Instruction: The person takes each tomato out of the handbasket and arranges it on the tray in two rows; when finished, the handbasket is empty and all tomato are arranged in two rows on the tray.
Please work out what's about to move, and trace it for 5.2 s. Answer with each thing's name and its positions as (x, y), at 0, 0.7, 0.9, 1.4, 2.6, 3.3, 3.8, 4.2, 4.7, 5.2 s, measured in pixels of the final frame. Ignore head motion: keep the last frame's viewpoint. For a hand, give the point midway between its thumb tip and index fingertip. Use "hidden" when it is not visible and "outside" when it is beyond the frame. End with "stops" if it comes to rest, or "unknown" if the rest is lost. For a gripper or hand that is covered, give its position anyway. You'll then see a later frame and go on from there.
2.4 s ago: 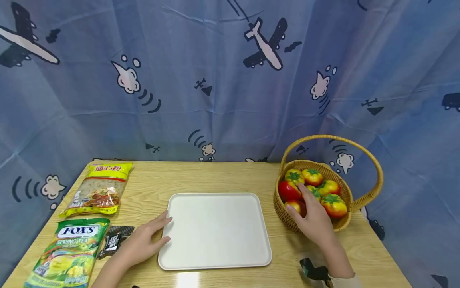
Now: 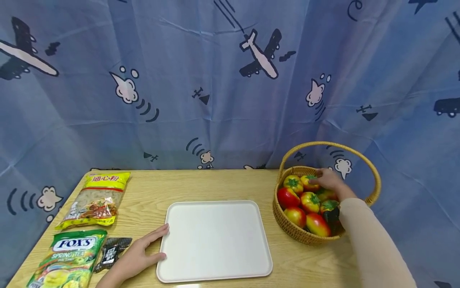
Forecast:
yellow-red tomato: (310, 182) (310, 182) (310, 182) (311, 180) (313, 166) (303, 176) (280, 184) (259, 188) (234, 196) (211, 206)
right hand: (319, 176) (318, 184) (318, 184) (318, 180) (321, 162) (313, 172) (290, 180) (271, 184) (244, 192) (222, 202)

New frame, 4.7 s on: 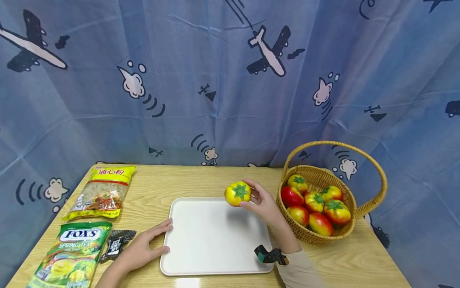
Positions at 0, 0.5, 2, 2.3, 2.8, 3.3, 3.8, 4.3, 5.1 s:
yellow-red tomato: (238, 194) (215, 203) (190, 202) stops
right hand: (248, 190) (226, 199) (201, 196) (200, 196) (205, 194) (234, 189) (284, 177) (310, 169) (308, 176)

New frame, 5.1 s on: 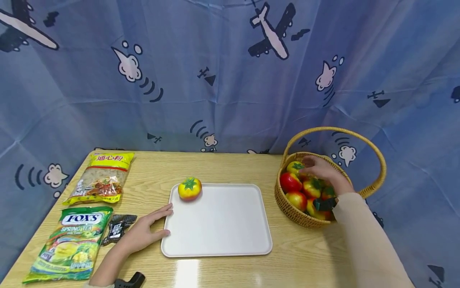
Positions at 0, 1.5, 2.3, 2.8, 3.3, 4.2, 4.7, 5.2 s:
yellow-red tomato: (296, 170) (305, 162) (297, 163) (286, 169) (256, 172) (219, 185) (216, 189) (213, 188)
right hand: (307, 164) (312, 160) (307, 158) (295, 166) (266, 170) (229, 181) (225, 185) (223, 184)

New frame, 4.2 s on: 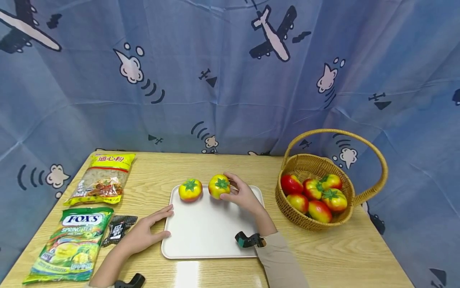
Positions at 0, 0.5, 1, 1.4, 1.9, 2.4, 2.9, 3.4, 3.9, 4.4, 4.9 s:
right hand: (229, 183) (226, 186) (224, 185) (224, 186) (226, 186) (230, 183) (247, 174) (267, 169) (303, 165) (327, 163) (331, 169)

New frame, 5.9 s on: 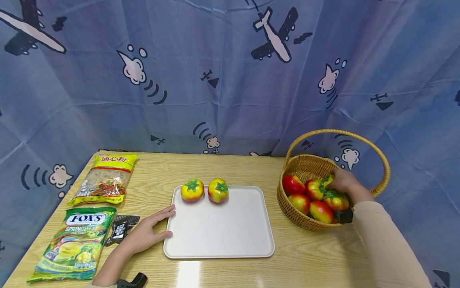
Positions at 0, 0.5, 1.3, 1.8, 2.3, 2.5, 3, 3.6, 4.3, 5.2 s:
yellow-red tomato: (331, 182) (329, 174) (316, 165) (301, 167) (278, 171) (266, 173) (248, 182) (239, 189) stops
right hand: (334, 181) (335, 171) (322, 161) (310, 163) (289, 169) (278, 170) (258, 179) (249, 185) (247, 187) (255, 180)

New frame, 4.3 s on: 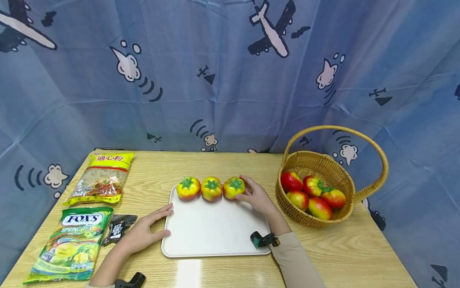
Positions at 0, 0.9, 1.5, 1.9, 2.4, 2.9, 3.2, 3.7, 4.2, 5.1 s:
yellow-red tomato: (333, 198) (333, 198) (333, 198) (333, 198) (333, 198) (333, 198) (333, 197) (332, 196) (333, 196) (332, 188)
right hand: (245, 185) (253, 178) (287, 171) (314, 169) (331, 172) (333, 179) (333, 186) (335, 194) (337, 196) (336, 186)

